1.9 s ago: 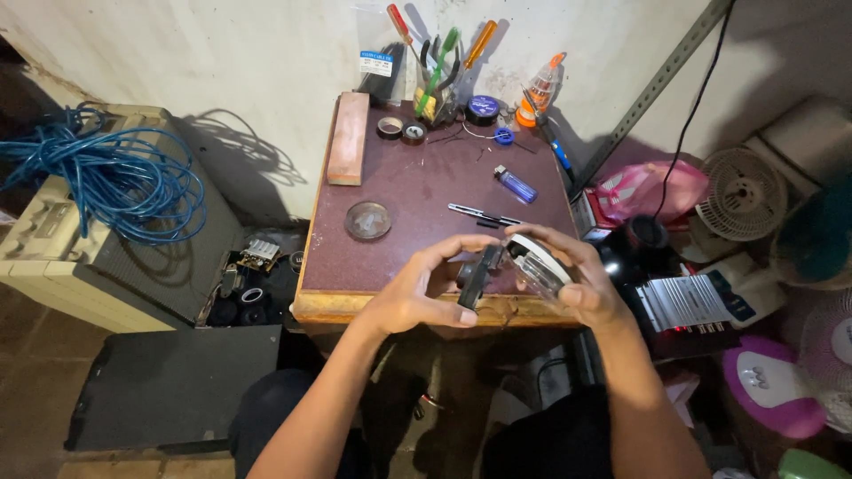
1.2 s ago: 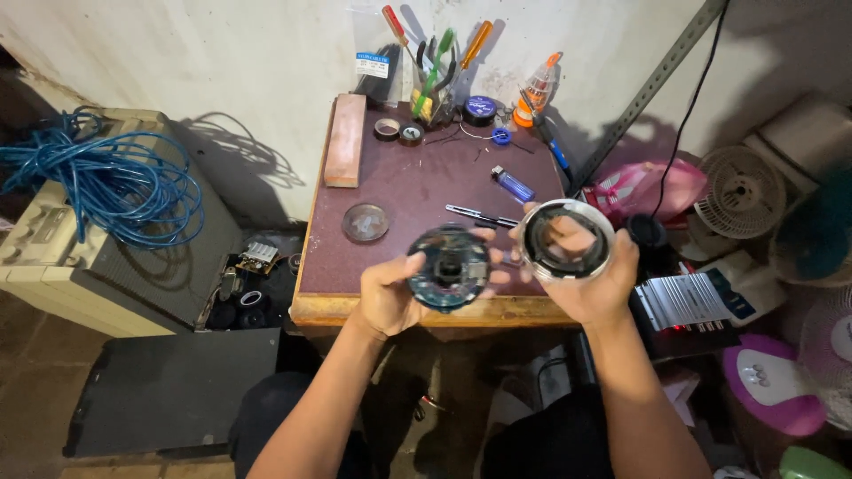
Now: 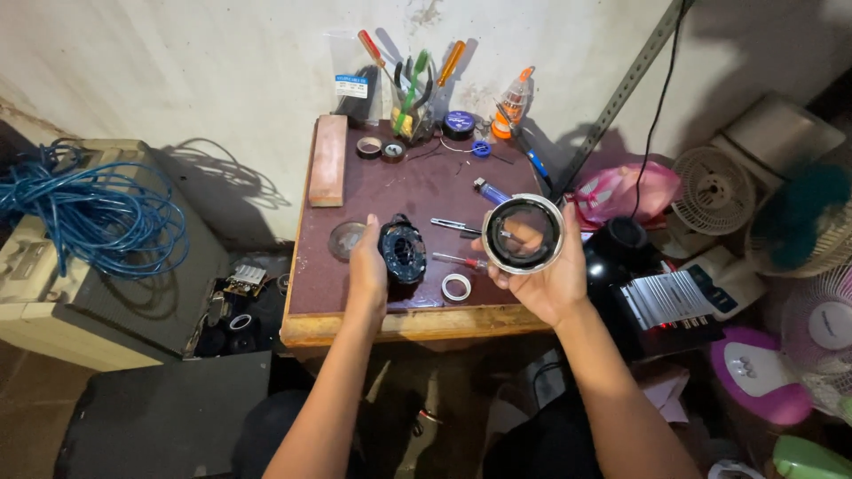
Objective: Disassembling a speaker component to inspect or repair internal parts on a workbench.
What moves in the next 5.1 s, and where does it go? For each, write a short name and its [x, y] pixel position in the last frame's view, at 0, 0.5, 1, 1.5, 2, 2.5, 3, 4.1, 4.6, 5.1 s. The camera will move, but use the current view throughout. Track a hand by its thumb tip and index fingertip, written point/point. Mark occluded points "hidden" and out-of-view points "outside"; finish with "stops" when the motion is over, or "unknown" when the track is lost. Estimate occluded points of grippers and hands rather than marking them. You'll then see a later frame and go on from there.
round black speaker base with blue circuit board: [402, 251] [397, 248] [394, 251] [412, 250] [415, 241] [409, 238] [414, 240] [422, 243] [405, 235] [407, 235]
black and silver ring-shaped speaker housing: [522, 234] [461, 189] [401, 193] stops
left hand: [377, 211]/[388, 223] [359, 213]/[381, 218] [348, 211]/[384, 216] [389, 205]/[412, 213] [381, 201]/[396, 196] [373, 209]/[392, 211] [376, 208]/[401, 208] [387, 210]/[413, 209] [361, 212]/[388, 207] [356, 216]/[383, 208]
right hand: [576, 205]/[491, 221] [441, 218]/[466, 161] [402, 209]/[405, 166] [415, 264]/[415, 250] [423, 276]/[422, 275] [417, 300]/[413, 302] [421, 315]/[416, 294] [433, 269]/[425, 270] [420, 284]/[415, 287] [416, 314]/[418, 305]

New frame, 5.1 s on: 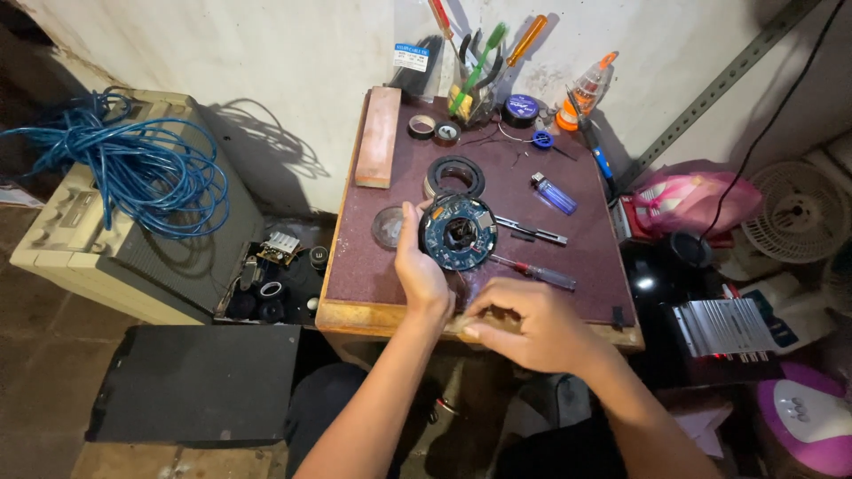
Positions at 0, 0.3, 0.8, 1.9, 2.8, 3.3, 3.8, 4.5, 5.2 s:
round black speaker base with blue circuit board: [458, 233] [463, 233] [489, 238] [467, 242] [496, 265] [488, 265] [493, 263] stops
left hand: [406, 206]/[435, 200] [412, 207]/[438, 199] [447, 211]/[476, 197] [410, 210]/[485, 192] [451, 211]/[525, 222] [442, 205]/[524, 227] [440, 204]/[525, 225] [449, 204]/[526, 227] [449, 204]/[524, 229]
right hand: [464, 325]/[467, 315] [517, 259]/[504, 268] [518, 253]/[516, 254] [495, 292]/[496, 278] [540, 243]/[531, 237] [534, 247]/[523, 245] [541, 237]/[529, 236] [540, 239]/[530, 242] [532, 238]/[525, 240]

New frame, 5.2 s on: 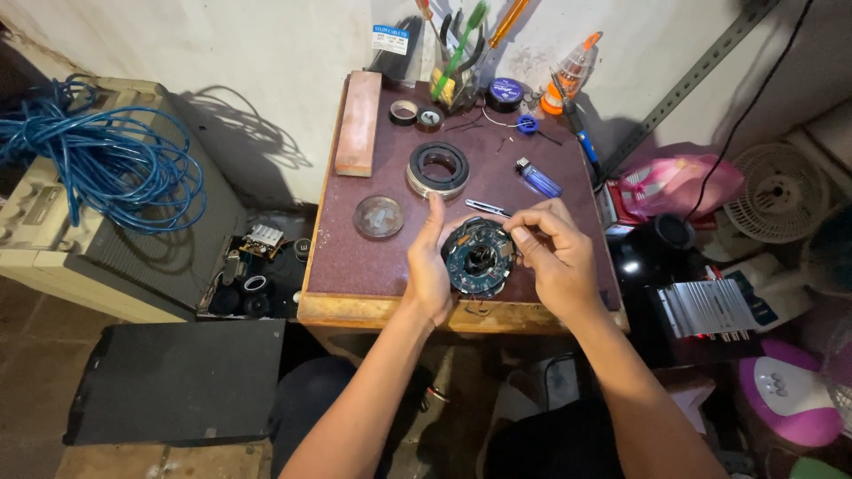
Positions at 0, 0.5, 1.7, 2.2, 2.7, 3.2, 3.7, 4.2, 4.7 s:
round black speaker base with blue circuit board: [479, 257] [476, 256] [476, 258] [475, 256] [469, 246] [456, 242] stops
left hand: [429, 191]/[508, 216] [425, 190]/[505, 214] [425, 192]/[505, 216] [428, 190]/[505, 214] [406, 188]/[500, 199] [381, 189]/[482, 192] [389, 186]/[495, 199] stops
right hand: [517, 224]/[509, 226] [517, 225]/[509, 227] [515, 225]/[508, 226] [515, 226]/[507, 228] [527, 230]/[523, 215] [500, 263]/[500, 227] stops

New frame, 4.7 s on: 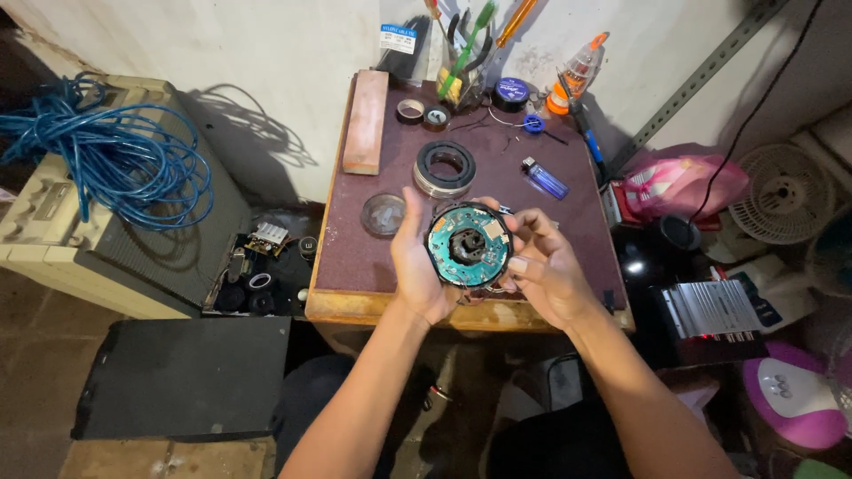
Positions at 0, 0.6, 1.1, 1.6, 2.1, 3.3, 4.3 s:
round black speaker base with blue circuit board: [469, 245] [468, 244] [468, 245] [469, 244] [471, 244] [467, 240] [455, 231]
left hand: [400, 185]/[502, 202] [398, 185]/[501, 204] [399, 186]/[501, 202] [400, 185]/[503, 201] [398, 188]/[504, 198] [385, 196]/[490, 192] [377, 200]/[468, 182]
right hand: [511, 263]/[510, 227] [510, 263]/[511, 227] [511, 262]/[512, 227] [510, 263]/[510, 229] [514, 260]/[509, 223] [530, 239]/[514, 226] [534, 222]/[500, 231]

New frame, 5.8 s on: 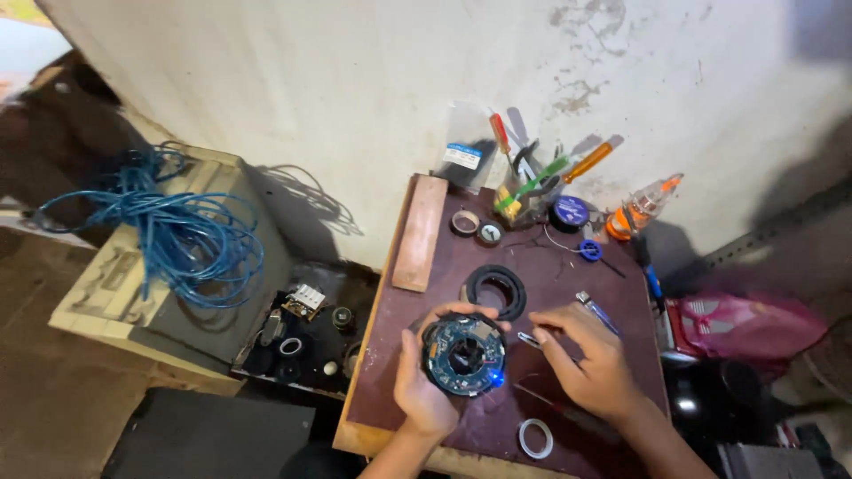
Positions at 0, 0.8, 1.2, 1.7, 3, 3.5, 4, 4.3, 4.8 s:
round black speaker base with blue circuit board: [465, 354] [464, 308] [469, 317] [464, 321] [466, 293] stops
left hand: [406, 328]/[473, 315] [464, 322]/[455, 269] [499, 364]/[455, 285] [483, 372]/[458, 284] [459, 344]/[467, 263] [453, 335]/[466, 263] [467, 334]/[468, 298] [470, 328]/[465, 320] [456, 331]/[458, 332]
right hand: [540, 331]/[531, 320] [501, 317]/[493, 304] [505, 314]/[496, 300] [502, 325]/[507, 309] [505, 341]/[505, 333] [482, 353]/[479, 342] [480, 355]/[473, 348] [484, 353]/[475, 344] [512, 323]/[509, 315]

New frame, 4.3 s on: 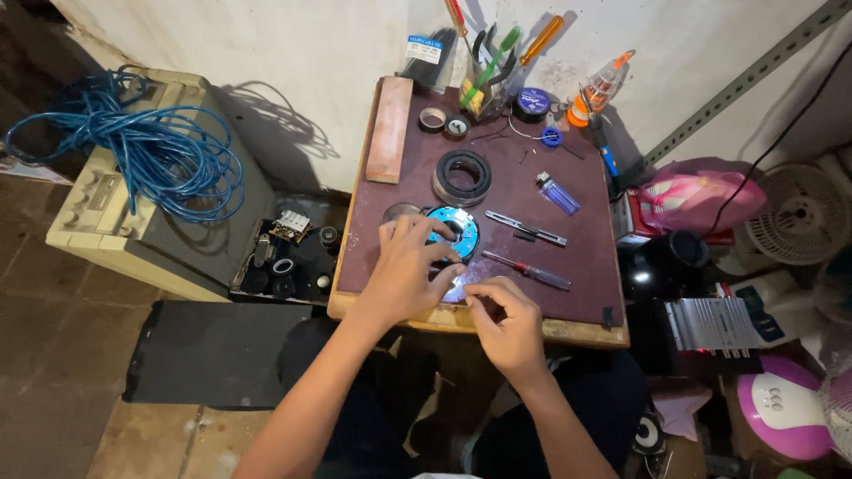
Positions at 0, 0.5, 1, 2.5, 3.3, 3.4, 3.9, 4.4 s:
left hand: [458, 274]/[453, 266] [443, 277]/[444, 278] [446, 278]/[453, 281] [451, 285]/[460, 294] [463, 305]/[459, 307] [462, 295]/[456, 303] [479, 273]/[483, 256] [470, 263]/[478, 260]
right hand: [471, 299]/[462, 290] [502, 271]/[499, 262] [507, 277]/[499, 269] [506, 278]/[501, 278] [486, 284]/[488, 279] [483, 284]/[487, 280] [490, 261]/[484, 260] [489, 267]/[485, 256]

